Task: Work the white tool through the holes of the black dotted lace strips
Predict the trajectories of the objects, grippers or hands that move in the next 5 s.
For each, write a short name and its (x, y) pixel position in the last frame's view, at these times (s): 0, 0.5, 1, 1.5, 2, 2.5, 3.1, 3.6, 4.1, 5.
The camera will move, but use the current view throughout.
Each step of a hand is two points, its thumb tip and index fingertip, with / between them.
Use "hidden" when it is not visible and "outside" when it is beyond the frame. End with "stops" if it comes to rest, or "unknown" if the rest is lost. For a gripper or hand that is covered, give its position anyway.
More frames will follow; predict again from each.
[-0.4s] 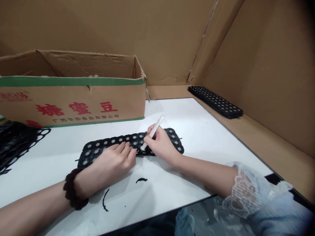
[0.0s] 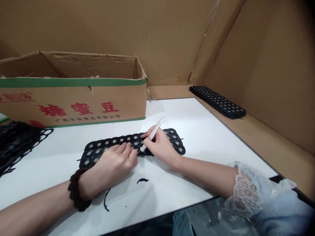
white pen-shaped tool: (153, 134) (150, 133) (157, 122) (161, 132) (164, 132) (165, 133) (165, 134) (160, 138) (166, 132) (165, 132)
left hand: (134, 155)/(131, 159) (133, 151)/(128, 158) (137, 143)/(134, 136) (137, 136)/(139, 135) (135, 134)/(137, 138) (133, 138)/(137, 139) (132, 136)/(138, 136) (138, 136)/(138, 139) (142, 134)/(140, 140) (140, 132)/(137, 140)
right hand: (147, 139)/(148, 136) (145, 143)/(144, 140) (152, 126)/(153, 125) (150, 133)/(153, 136) (153, 134)/(155, 139) (154, 136)/(156, 141) (152, 134)/(156, 139) (149, 134)/(151, 137) (154, 133)/(157, 138) (152, 132)/(155, 139)

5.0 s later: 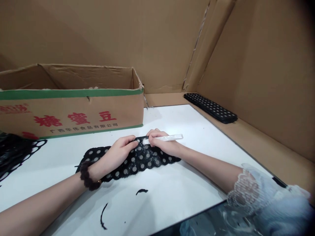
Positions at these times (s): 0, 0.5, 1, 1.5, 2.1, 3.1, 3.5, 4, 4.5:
left hand: (138, 140)/(135, 148) (140, 140)/(139, 145) (139, 140)/(134, 147) (139, 141)/(135, 148) (141, 146)/(135, 149) stops
right hand: (150, 140)/(153, 146) (152, 137)/(155, 144) (149, 139)/(152, 147) (150, 138)/(154, 145) (148, 143)/(152, 149) stops

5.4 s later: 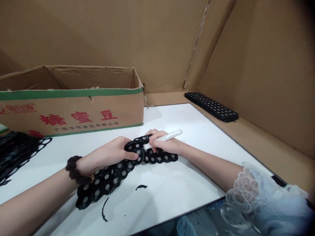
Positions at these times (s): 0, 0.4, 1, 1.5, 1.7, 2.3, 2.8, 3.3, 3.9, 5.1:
white pen-shaped tool: (163, 138) (159, 145) (161, 140) (159, 143) (157, 144) (160, 139) (157, 146) (160, 142) stops
left hand: (138, 155)/(136, 156) (139, 154)/(135, 156) (137, 151)/(137, 155) (138, 152)/(138, 154) (138, 152)/(138, 153) (138, 153)/(141, 150) (137, 153)/(139, 148) (136, 151)/(134, 151) (135, 151)/(135, 151) (137, 150)/(137, 151)
right hand: (150, 144)/(155, 152) (145, 145)/(151, 153) (148, 143)/(151, 153) (146, 144)/(149, 154) (143, 144)/(148, 155) (147, 141)/(150, 152) (143, 145)/(148, 155) (146, 143)/(149, 153) stops

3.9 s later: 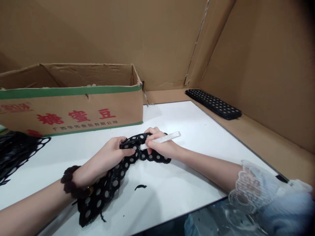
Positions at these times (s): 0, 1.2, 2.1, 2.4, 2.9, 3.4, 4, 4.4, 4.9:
white pen-shaped tool: (161, 140) (160, 140) (156, 143) (157, 141) (158, 143) (156, 146) (157, 143) (156, 146) (159, 142)
stack of black dotted lace strips: (131, 155) (131, 155) (127, 149) (126, 151) (124, 153) (120, 147) (117, 151) (116, 150) (113, 150)
left hand: (135, 150)/(135, 149) (137, 149)/(137, 150) (131, 144)/(128, 137) (134, 166)/(130, 146) (105, 167)/(120, 140) (98, 156)/(108, 154) (134, 159)/(130, 147) (120, 155)/(125, 156) (126, 153)/(125, 155)
right hand: (148, 143)/(150, 153) (146, 142)/(148, 153) (141, 141)/(146, 148) (144, 139)/(141, 137) (142, 139)/(139, 135) (142, 142)/(144, 137) (144, 139)/(146, 137) (143, 145)/(143, 143) (144, 142)/(139, 140)

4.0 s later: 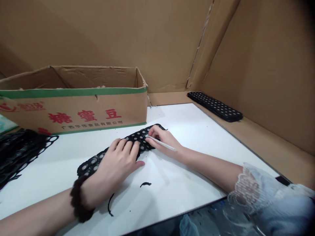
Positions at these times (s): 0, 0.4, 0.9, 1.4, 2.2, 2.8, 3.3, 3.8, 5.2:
white pen-shaped tool: (161, 143) (159, 146) (163, 141) (151, 129) (147, 131) (148, 132) (144, 132) (154, 128) (155, 129)
left hand: (139, 158)/(135, 146) (125, 154)/(130, 155) (131, 152)/(130, 153) (128, 151)/(129, 154) (132, 157)/(128, 158) (129, 154)/(126, 159) (130, 152)/(127, 159) (134, 156)/(126, 158) (139, 151)/(131, 154)
right hand: (148, 138)/(150, 137) (147, 145)/(147, 142) (149, 142)/(144, 139) (139, 136)/(143, 136) (135, 138)/(142, 138) (139, 138)/(143, 133) (139, 142)/(142, 139) (144, 133)/(148, 133) (147, 134)/(150, 133)

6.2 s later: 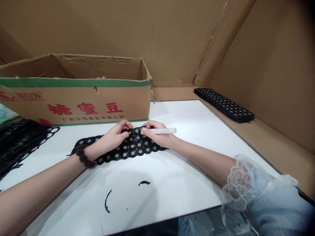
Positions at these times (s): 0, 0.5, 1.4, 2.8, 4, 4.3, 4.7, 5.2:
white pen-shaped tool: (159, 131) (160, 132) (159, 133) (158, 134) (158, 133) (157, 133) (155, 136) (158, 133)
left hand: (129, 133)/(133, 129) (133, 132)/(135, 136) (133, 138)/(137, 136) (127, 154)/(137, 130) (134, 133)/(130, 139) (134, 133)/(131, 139) (136, 137)/(133, 143) (134, 134)/(130, 139)
right hand: (143, 129)/(148, 133) (143, 128)/(147, 132) (143, 130)/(147, 134) (142, 131)/(146, 136) (140, 132)/(145, 138) (139, 133)/(143, 138) (137, 133)/(143, 139) (140, 134)/(148, 139)

